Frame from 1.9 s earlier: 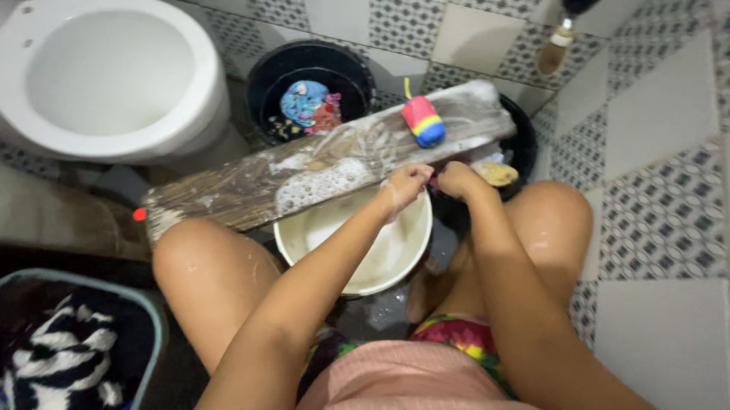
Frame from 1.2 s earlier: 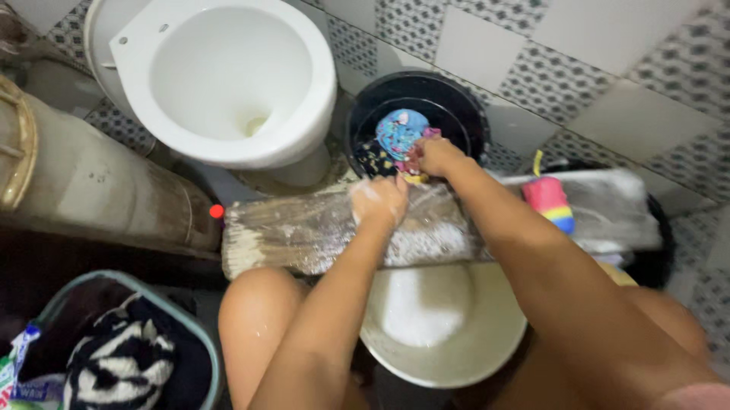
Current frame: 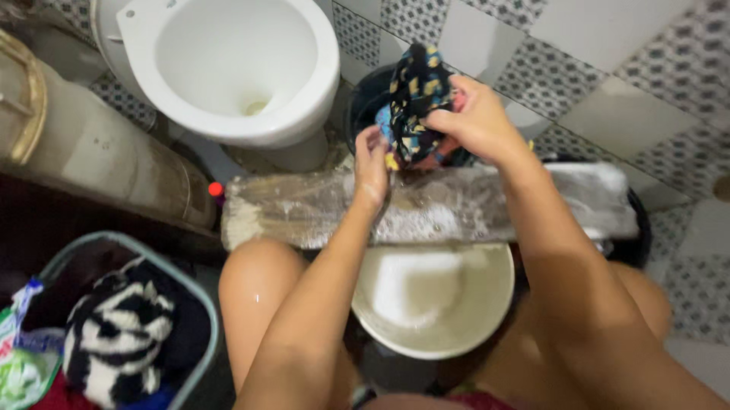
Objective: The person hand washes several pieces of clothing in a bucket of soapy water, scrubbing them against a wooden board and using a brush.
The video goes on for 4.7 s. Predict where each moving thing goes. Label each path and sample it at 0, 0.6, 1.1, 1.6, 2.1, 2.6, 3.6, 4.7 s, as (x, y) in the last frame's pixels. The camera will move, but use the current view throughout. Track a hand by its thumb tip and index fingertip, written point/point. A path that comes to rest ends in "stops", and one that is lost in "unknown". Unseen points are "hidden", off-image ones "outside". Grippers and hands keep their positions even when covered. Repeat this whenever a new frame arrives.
black floral and red cloth bundle: (419, 108) (419, 293) (422, 268) stops
yellow printed cloth: (391, 162) (391, 162) (391, 162) (387, 166) (404, 152) (423, 263) (407, 275) (407, 275)
dark purple cloth: hidden (374, 143) (374, 143) (374, 143) (374, 143) (374, 143) (374, 143) (393, 151)
left hand: (387, 136)/(384, 127) (405, 238)/(405, 236) (383, 165)/(369, 164) (387, 167)/(377, 172) (374, 171)/(374, 162) (427, 262)/(426, 265) (408, 181)/(400, 169) (398, 163)/(389, 162)
right hand: (430, 121)/(429, 104) (429, 288)/(426, 264) (406, 145)/(407, 137) (397, 172)/(396, 159) (426, 166)/(427, 149) (439, 293)/(429, 290) (449, 162)/(443, 161) (391, 157)/(387, 145)

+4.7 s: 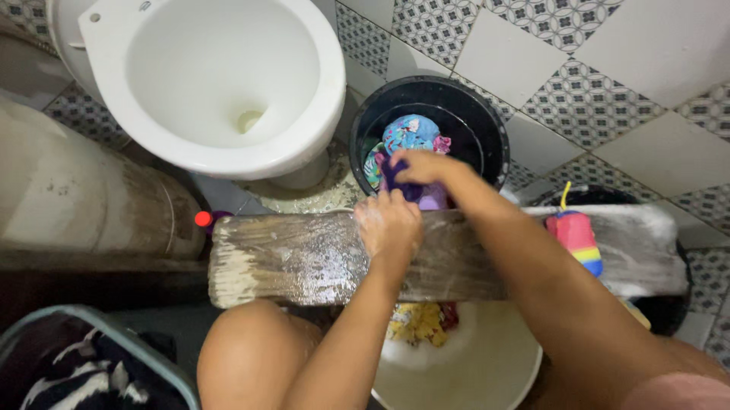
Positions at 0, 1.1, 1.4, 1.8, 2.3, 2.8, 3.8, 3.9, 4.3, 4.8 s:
black floral and red cloth bundle: (449, 315) (452, 300) hidden hidden hidden (429, 346) (429, 346) (429, 346) (429, 346) hidden
yellow printed cloth: (417, 322) (432, 296) hidden hidden hidden (407, 316) stops
dark purple cloth: (400, 179) (436, 349) (427, 335) (420, 348) (418, 356) hidden hidden hidden hidden hidden
light blue patterned cloth: (411, 134) (411, 134) (411, 134) (411, 134) (411, 134) (411, 134) (417, 140) (430, 145) (475, 319) (445, 356)
left hand: (408, 201)/(397, 198) (409, 336)/(408, 337) (412, 321)/(409, 322) (418, 296)/(412, 297) (444, 336)/(432, 333) (424, 211)/(415, 207) (424, 197)/(401, 194) (436, 197)/(401, 167) (459, 305)/(471, 283) (417, 208)/(403, 199)
right hand: (397, 181)/(393, 167) (452, 307)/(458, 266) (426, 295)/(438, 271) (408, 310)/(416, 298) (438, 339)/(441, 332) (454, 194)/(454, 190) (432, 138)/(437, 132) (456, 140)/(460, 137) (488, 302)/(495, 303) (430, 175)/(434, 174)

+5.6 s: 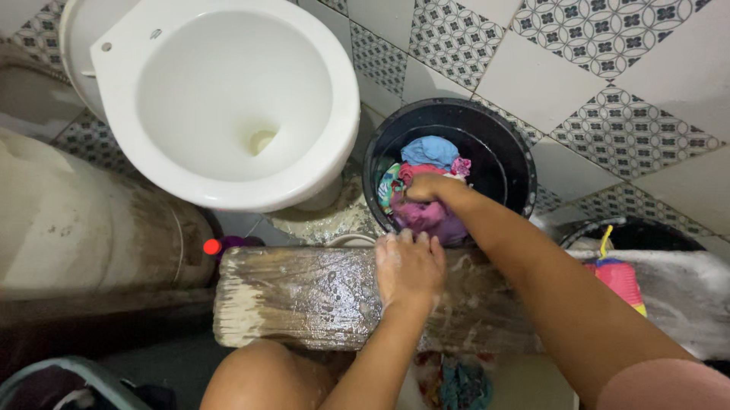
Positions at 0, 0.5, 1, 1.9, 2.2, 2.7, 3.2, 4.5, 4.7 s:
pink patterned cloth: (415, 212) (409, 208) (499, 176) (462, 373) (443, 350) stops
plain coral pink cloth: (417, 173) (424, 176) (434, 180) (443, 349) (460, 355) (260, 281) (116, 263) (448, 381) (448, 381)
left hand: (437, 239)/(422, 246) (437, 243)/(425, 250) (440, 232)/(412, 209) (456, 305)/(447, 305) (451, 313)/(448, 302) (248, 296)/(220, 288) (55, 240)/(92, 231) (441, 231)/(420, 224) (435, 236)/(415, 234)
right hand: (408, 195)/(414, 191) (410, 193)/(406, 172) (480, 162)/(458, 144) (474, 357)/(469, 340) (444, 374)/(470, 320) (280, 261)/(266, 261) (53, 255)/(63, 257) (474, 184)/(482, 177) (455, 190)/(469, 158)

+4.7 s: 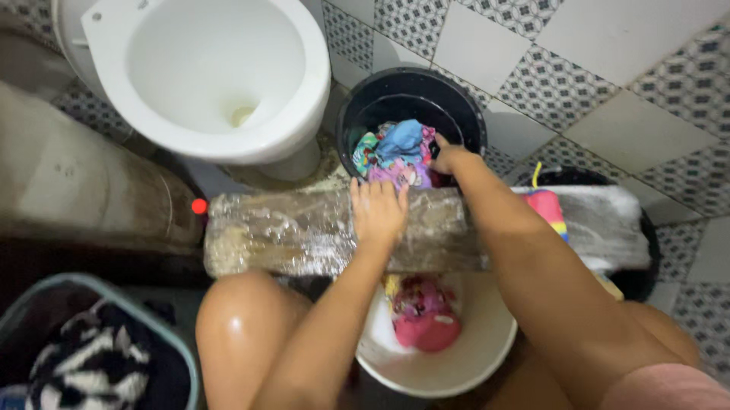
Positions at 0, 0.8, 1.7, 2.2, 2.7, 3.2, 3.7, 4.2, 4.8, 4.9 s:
plain coral pink cloth: (427, 330) (427, 330) (427, 330) (427, 330) (427, 330) (427, 330) (427, 330) (410, 331) (419, 327) (417, 331)
plain black cloth: hidden (431, 247) (441, 331) (288, 217) (122, 220) (289, 223) (422, 329) (403, 289) (402, 301) (400, 307)
left hand: (405, 190)/(388, 192) (392, 193)/(389, 184) (436, 342)/(446, 294) (272, 195)/(248, 167) (87, 178)/(113, 184) (202, 158)/(209, 128) (417, 341)/(406, 295) (421, 316)/(408, 290) (409, 267)/(391, 255) (407, 263)/(389, 252)
right hand: (427, 167)/(439, 139) (483, 251)/(488, 244) (475, 298)/(460, 276) (325, 201)/(320, 177) (79, 191)/(96, 199) (311, 246)/(315, 199) (439, 322)/(441, 288) (404, 312)/(423, 276) (404, 273)/(418, 254) (403, 275)/(417, 258)

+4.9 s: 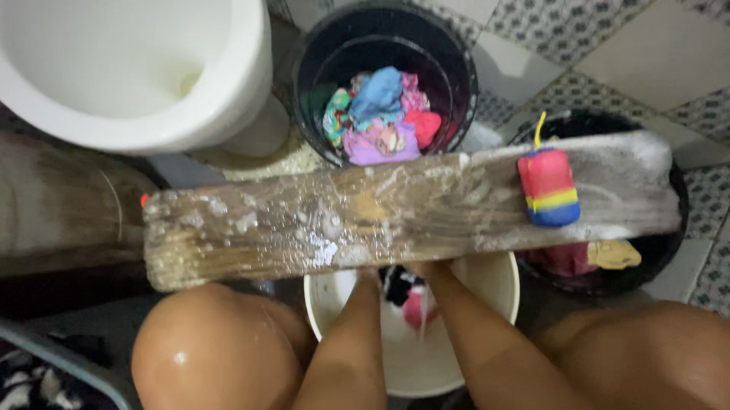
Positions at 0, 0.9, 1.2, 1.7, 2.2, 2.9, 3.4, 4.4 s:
black floral and red cloth bundle: hidden (392, 303) (401, 326) (391, 327) hidden hidden hidden hidden
dark purple cloth: hidden hidden hidden hidden (428, 277) (423, 307) (405, 322) (424, 311)
plain coral pink cloth: (419, 307) (411, 304) (386, 269) hidden hidden hidden hidden hidden
left hand: (402, 237)/(383, 225) (414, 258)/(395, 249) (420, 320)/(397, 303) (421, 242)/(440, 251) (429, 263)/(431, 242) (396, 296)/(393, 272) (381, 297)/(379, 271) (451, 310)/(449, 262)
right hand: (399, 250)/(414, 230) (403, 282)/(411, 266) (401, 242)/(413, 234) (400, 278)/(412, 276) (411, 304)/(421, 301) (400, 255)/(408, 244) (385, 285)/(398, 284) (443, 281)/(453, 294)

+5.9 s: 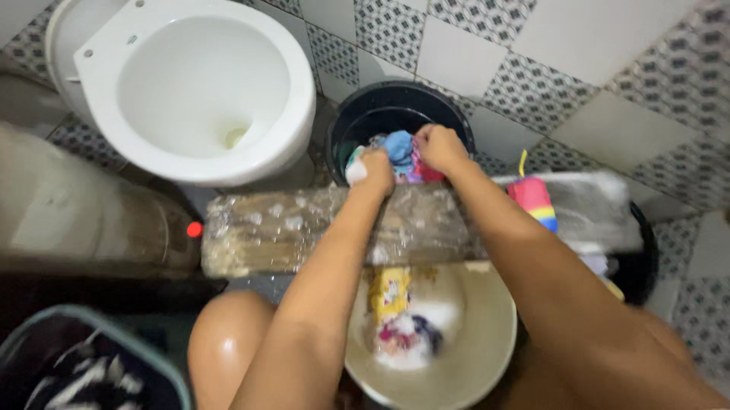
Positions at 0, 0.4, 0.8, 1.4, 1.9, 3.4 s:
wooden washing board: (420, 225) (432, 233) (422, 220) (406, 262) (401, 274) (401, 274)
left hand: (386, 165)/(386, 159) (390, 192)/(388, 199) (394, 178)/(387, 190) (400, 204)/(388, 206) (433, 218)/(426, 204) (446, 225)/(439, 223)
right hand: (418, 141)/(420, 142) (421, 171)/(423, 166) (412, 152)/(425, 148) (476, 206)/(478, 209) (459, 193)/(462, 191) (460, 209)/(470, 208)

